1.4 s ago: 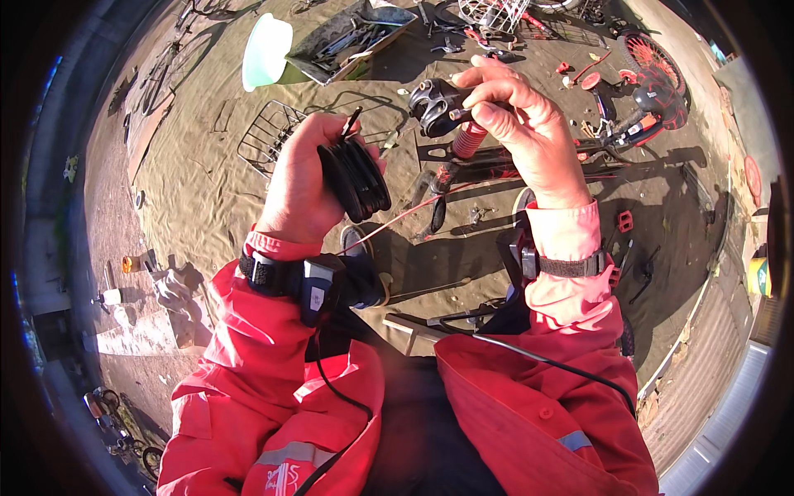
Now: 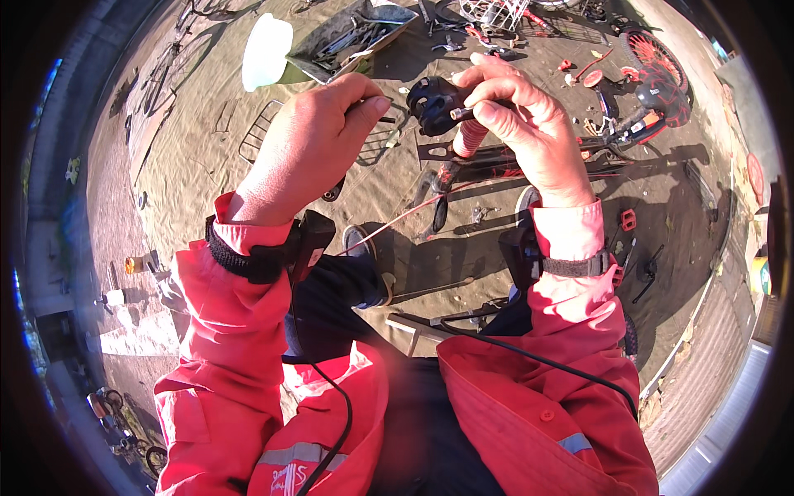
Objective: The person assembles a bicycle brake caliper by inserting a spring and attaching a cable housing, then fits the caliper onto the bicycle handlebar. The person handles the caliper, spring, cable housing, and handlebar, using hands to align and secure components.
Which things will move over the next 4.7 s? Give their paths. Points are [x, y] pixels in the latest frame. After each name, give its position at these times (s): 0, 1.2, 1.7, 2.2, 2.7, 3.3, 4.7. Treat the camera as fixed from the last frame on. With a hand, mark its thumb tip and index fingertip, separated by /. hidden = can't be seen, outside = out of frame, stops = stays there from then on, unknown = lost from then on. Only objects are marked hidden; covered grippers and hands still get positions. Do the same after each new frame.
black folding hex key set: [335, 186] [382, 205] [383, 179] [452, 110] [464, 114] [462, 114] [406, 225]
black handlebar stem: [437, 105] [440, 104] [446, 106] [497, 93] [496, 95] [501, 101] [464, 107]
small metal bolt: [460, 113] [466, 112] [480, 95] [509, 80] [531, 73] hidden hidden
left hand: [379, 108]/[375, 105] [411, 118]/[402, 115] [370, 81]/[390, 88] [374, 2]/[409, 17] [413, 11]/[435, 18] [404, 9]/[431, 12] [440, 167]/[415, 130]
right hand: [472, 114]/[470, 108] [480, 109]/[475, 104] [501, 93]/[486, 86] [529, 76]/[518, 77] [550, 74]/[542, 73] [529, 64]/[508, 48] [540, 63]/[523, 47]

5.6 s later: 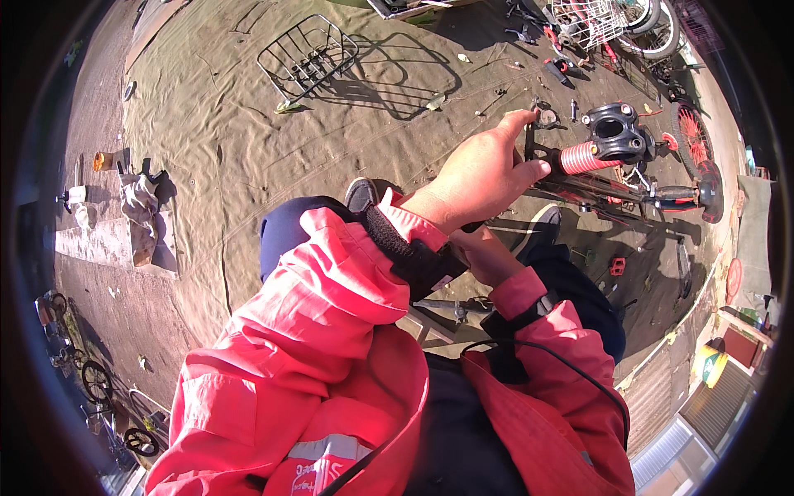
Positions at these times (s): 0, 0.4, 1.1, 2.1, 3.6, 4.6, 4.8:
black folding hex key set: hidden hidden hidden [465, 216] [428, 152] [418, 212] [422, 207]
black handlebar stem: [617, 134] [617, 134] [617, 134] [601, 130] [600, 224] [572, 153] [573, 161]
left hand: [541, 173]/[523, 120] [541, 172]/[525, 117] [541, 173]/[524, 120] [537, 170]/[519, 121] [451, 61]/[444, 64] [454, 107]/[442, 101] [451, 110]/[444, 110]
right hand: [447, 233]/[436, 227] [414, 198]/[409, 190] [553, 223]/[550, 220] [547, 175]/[552, 142] [546, 218]/[550, 187] [524, 196]/[529, 166] [521, 201]/[530, 172]

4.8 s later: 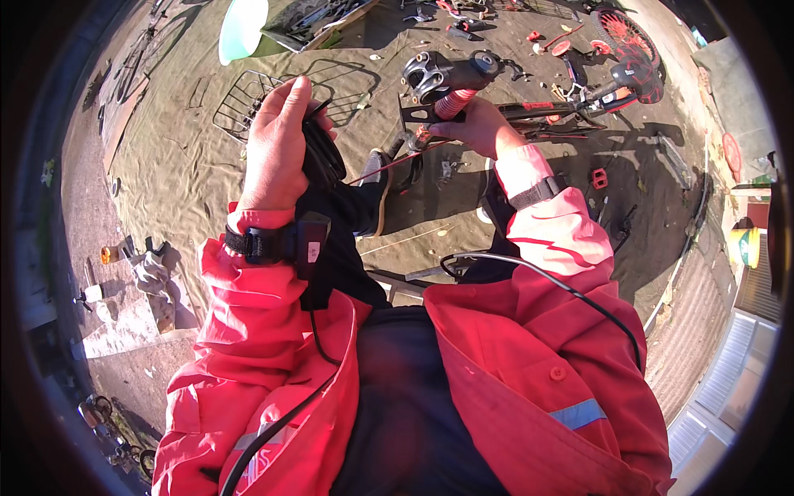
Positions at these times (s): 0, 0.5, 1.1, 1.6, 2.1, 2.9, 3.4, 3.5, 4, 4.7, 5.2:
black folding hex key set: [321, 153] [331, 159] [377, 181] [388, 188] [413, 174] [409, 171] [406, 185] [407, 189] [414, 197] stops
left hand: [302, 80]/[312, 85] [314, 87]/[322, 92] [320, 103]/[362, 100] [332, 122]/[375, 107] [360, 155]/[394, 141] [408, 215]/[387, 120] [404, 217]/[394, 144] [404, 219]/[400, 148] [406, 222]/[412, 155] [424, 225]/[404, 159] [416, 223]/[399, 160]
right hand: [430, 132]/[432, 108] [435, 128]/[437, 109] [397, 209]/[397, 172] [404, 194]/[398, 186] [420, 187]/[425, 170] [433, 175]/[420, 160] [446, 159]/[406, 166] [448, 156]/[405, 164] [429, 171]/[407, 171] [426, 185]/[406, 168] [412, 207]/[408, 170]

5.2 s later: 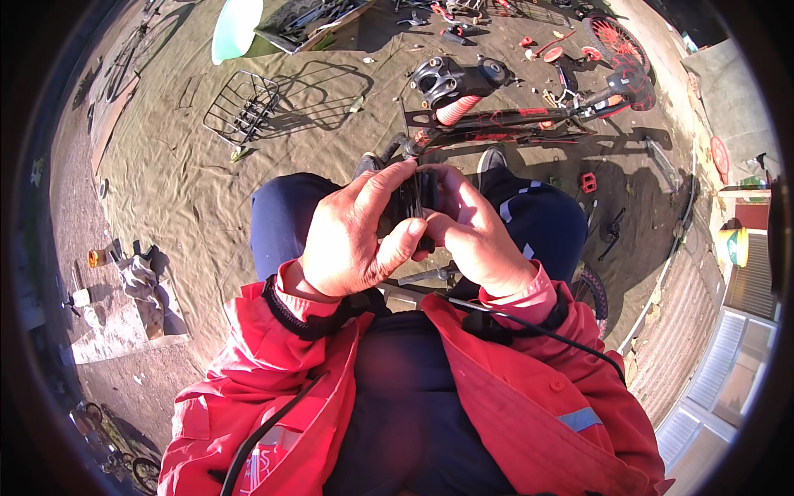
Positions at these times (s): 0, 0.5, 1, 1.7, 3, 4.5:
black folding hex key set: [417, 201] [423, 198] [422, 203] [428, 199] [311, 129] [343, 113]
black handlebar stem: [457, 81] [457, 81] [457, 81] [457, 81] [436, 74] [453, 85]
left hand: [424, 229]/[404, 165] [428, 236]/[407, 151] [410, 216]/[410, 157] [419, 228]/[413, 161] [337, 158]/[302, 104] [346, 140]/[338, 83]
right hand: [417, 212]/[411, 175] [425, 229]/[426, 157] [417, 237]/[422, 164] [421, 201]/[424, 173] [412, 96]/[431, 43] [430, 126]/[446, 62]

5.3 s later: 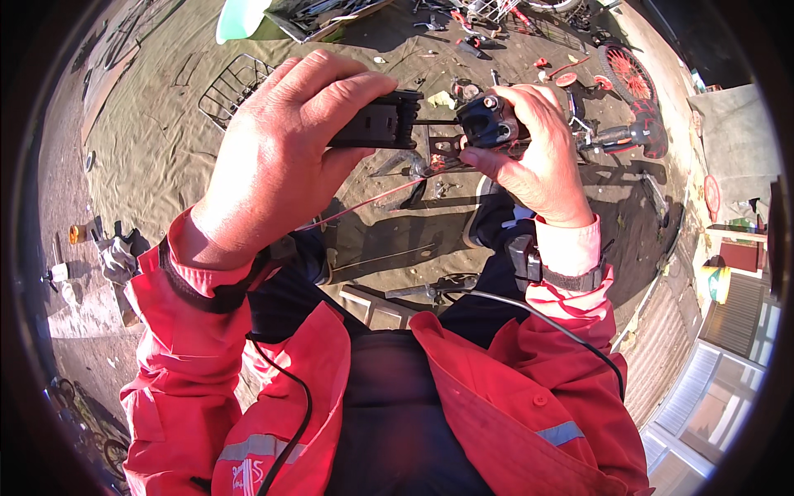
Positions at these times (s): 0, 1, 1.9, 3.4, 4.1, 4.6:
black folding hex key set: [375, 122] [390, 156] [375, 121] [397, 156] [357, 156] [441, 103]
left hand: [351, 145]/[390, 83] [406, 181]/[389, 117] [365, 159]/[383, 79] [425, 109]/[416, 103] [331, 98]/[379, 113] [440, 59]/[460, 68]
right hand: [460, 158]/[486, 94] [458, 153]/[486, 94] [460, 155]/[485, 92] [456, 152]/[480, 89] [453, 163]/[482, 89] [506, 76]/[514, 48]

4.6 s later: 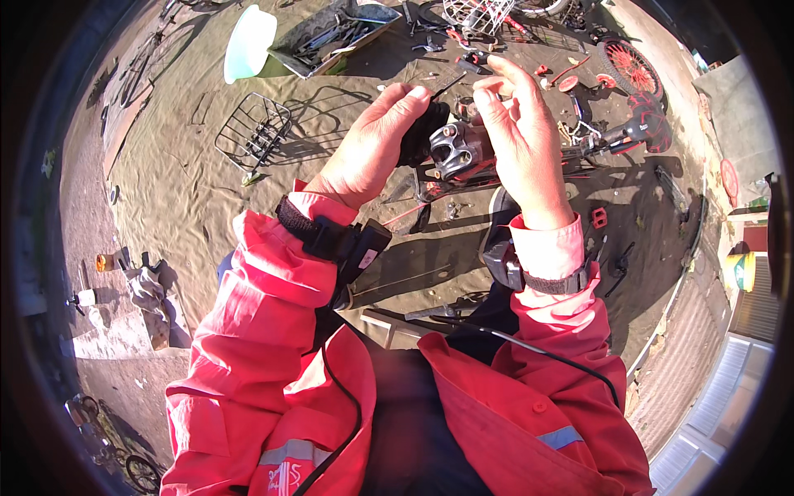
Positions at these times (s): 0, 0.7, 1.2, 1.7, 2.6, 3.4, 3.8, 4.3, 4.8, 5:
black handlebar stem: [462, 148] [449, 146] [453, 143] [454, 142] [453, 143] [450, 143] stops
left hand: [413, 90]/[437, 95] [432, 94]/[445, 101] [419, 139]/[436, 120] [423, 129]/[433, 115] [433, 134]/[432, 116] [436, 133]/[432, 116] [432, 129]/[429, 113] [427, 130]/[423, 115] stops
right hand: [478, 96]/[485, 65] [469, 96]/[463, 88] stops

